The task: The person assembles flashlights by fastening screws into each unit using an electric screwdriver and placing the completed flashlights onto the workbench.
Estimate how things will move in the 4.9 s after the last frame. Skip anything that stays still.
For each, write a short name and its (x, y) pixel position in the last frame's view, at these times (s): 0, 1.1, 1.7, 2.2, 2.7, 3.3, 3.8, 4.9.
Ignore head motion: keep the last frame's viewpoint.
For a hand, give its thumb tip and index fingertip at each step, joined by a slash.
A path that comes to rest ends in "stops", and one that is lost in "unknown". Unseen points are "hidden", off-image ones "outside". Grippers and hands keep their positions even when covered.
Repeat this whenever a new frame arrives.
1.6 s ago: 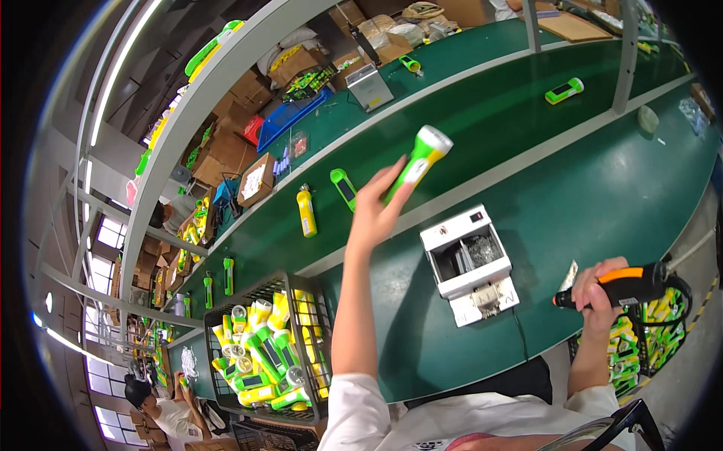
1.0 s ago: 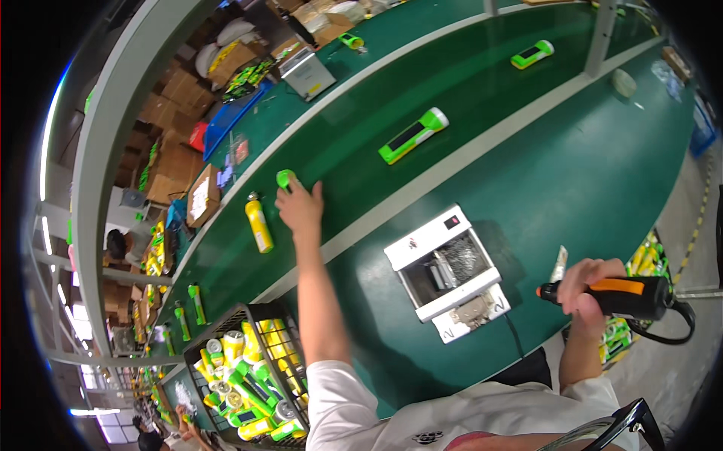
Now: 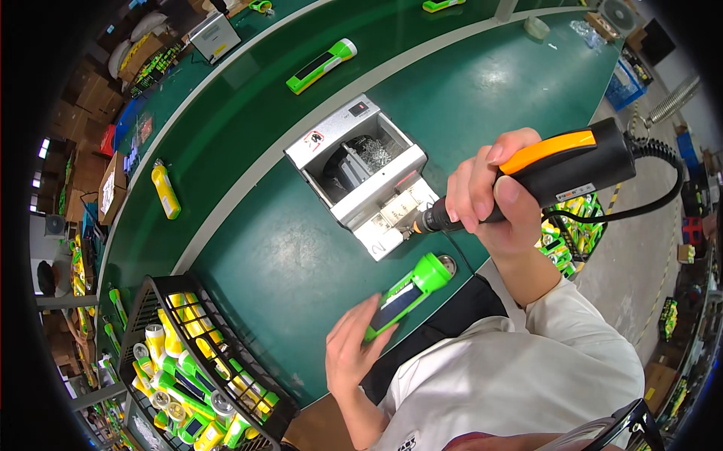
black and orange electric screwdriver: (544, 175) (492, 182) (424, 257) (383, 288) (375, 288) (546, 207) (512, 205) (448, 268)
green and yellow solar flashlight: (404, 297) (408, 274) (378, 298) (407, 275) (436, 251) (412, 272) (413, 273) (389, 282)
left hand: (391, 326)/(374, 296) (395, 303)/(377, 276) (395, 303)/(336, 271) (389, 304)/(329, 271) (389, 300)/(343, 269) (393, 300)/(356, 269) (387, 306)/(358, 280) (393, 297)/(381, 278)
right hand: (509, 187)/(496, 153) (425, 212)/(430, 179) (364, 289)/(358, 266) (342, 320)/(337, 303) (337, 323)/(343, 306) (491, 204)/(500, 170) (426, 218)/(441, 181) (388, 299)/(389, 268)

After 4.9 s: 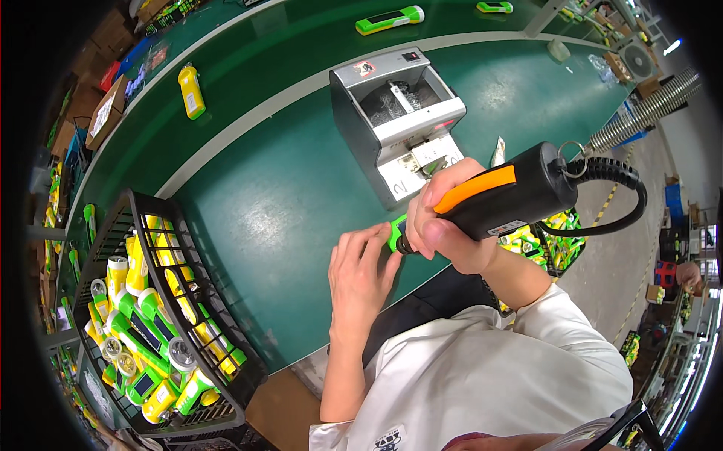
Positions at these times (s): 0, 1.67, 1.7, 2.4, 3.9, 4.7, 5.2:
black and orange electric screwdriver: (488, 203) (573, 158) (575, 157) (509, 85) (470, 171) (568, 148) (476, 62)
green and yellow solar flashlight: (399, 233) (436, 206) (436, 206) (436, 210) (443, 232) (438, 215) (440, 213)
left hand: (394, 255)/(388, 231) (430, 237)/(424, 206) (431, 235)/(425, 205) (428, 237)/(420, 215) (425, 239)/(419, 223) (429, 239)/(426, 216) (427, 237)/(426, 214)
right hand: (420, 229)/(427, 196) (538, 156)/(536, 129) (539, 159)/(537, 131) (438, 113)/(448, 87) (426, 194)/(429, 171) (516, 139)/(526, 120) (421, 97)/(428, 89)

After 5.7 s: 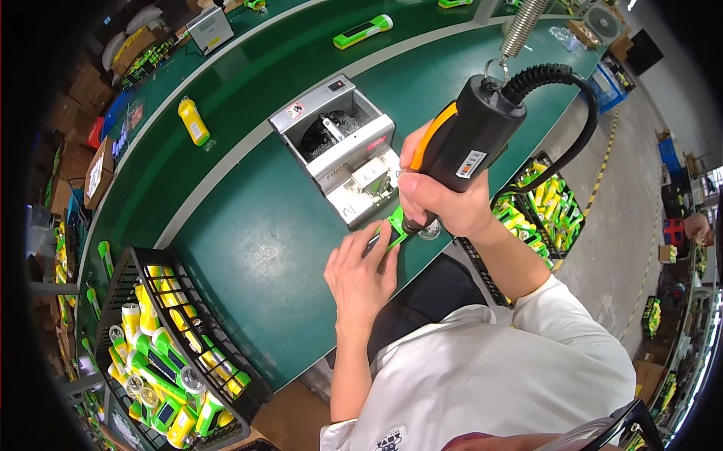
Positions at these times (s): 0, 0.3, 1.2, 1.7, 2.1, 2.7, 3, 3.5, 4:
black and orange electric screwdriver: (461, 147) (448, 154) (481, 200) (535, 142) (529, 128) (518, 123) (521, 124) (485, 130) (380, 121)
green and yellow solar flashlight: (390, 232) (389, 233) (397, 250) (223, 119) (253, 55) (257, 76) stops
green and yellow solar flashlight: (193, 122) (193, 122) (193, 122) (193, 122) (193, 122) (179, 110) (180, 206) (379, 290) (352, 284)
left hand: (393, 248)/(389, 227) (391, 247)/(387, 227) (391, 266)/(386, 244) (240, 153)/(206, 127) (258, 79)/(245, 61) (189, 138)/(168, 141) (190, 245)/(174, 222) (357, 308)/(364, 290) (346, 318)/(321, 290)
right hand: (401, 180)/(407, 155) (395, 188)/(402, 165) (422, 227)/(429, 212) (508, 148)/(506, 136) (501, 133)/(504, 122) (487, 130)/(490, 117) (488, 128)/(489, 109) (438, 137)/(437, 113) (335, 156)/(340, 128)

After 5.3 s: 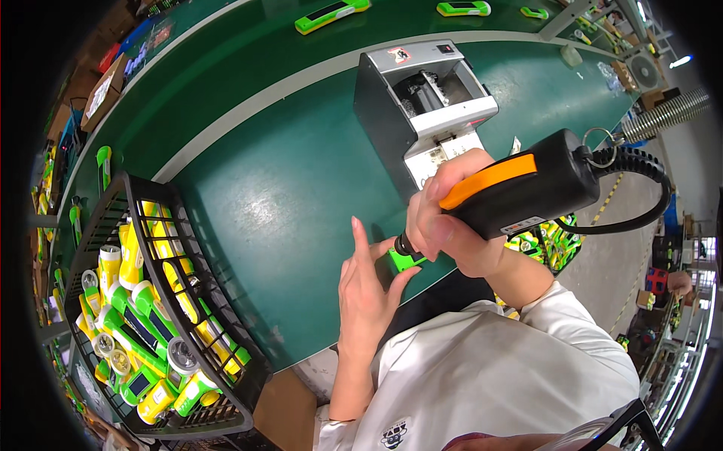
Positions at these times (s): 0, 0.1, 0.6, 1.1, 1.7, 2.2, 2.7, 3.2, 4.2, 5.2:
black and orange electric screwdriver: (503, 195) (507, 195) (520, 195) (509, 196) (432, 240) (394, 235) (608, 171) (596, 164) (536, 207) (432, 219)
green and yellow solar flashlight: (407, 257) (407, 257) (410, 255) (409, 257) (482, 222) (445, 227) (442, 233) (448, 225) (423, 235) (461, 201)
left hand: (412, 269)/(353, 220) (413, 268)/(356, 221) (413, 270)/(390, 251) (412, 271)/(390, 254) (400, 273)/(386, 251) (400, 262)/(377, 236) (408, 267)/(369, 214) (419, 260)/(388, 214) (417, 254)/(409, 217) (410, 247)/(402, 222)
right hand: (423, 223)/(433, 191) (425, 223)/(435, 187) (444, 224)/(456, 181) (430, 225)/(442, 186) (365, 271)/(378, 250) (363, 276)/(369, 252) (581, 156)/(583, 139) (550, 147)/(563, 127) (463, 229)/(480, 199) (408, 256)/(410, 220)

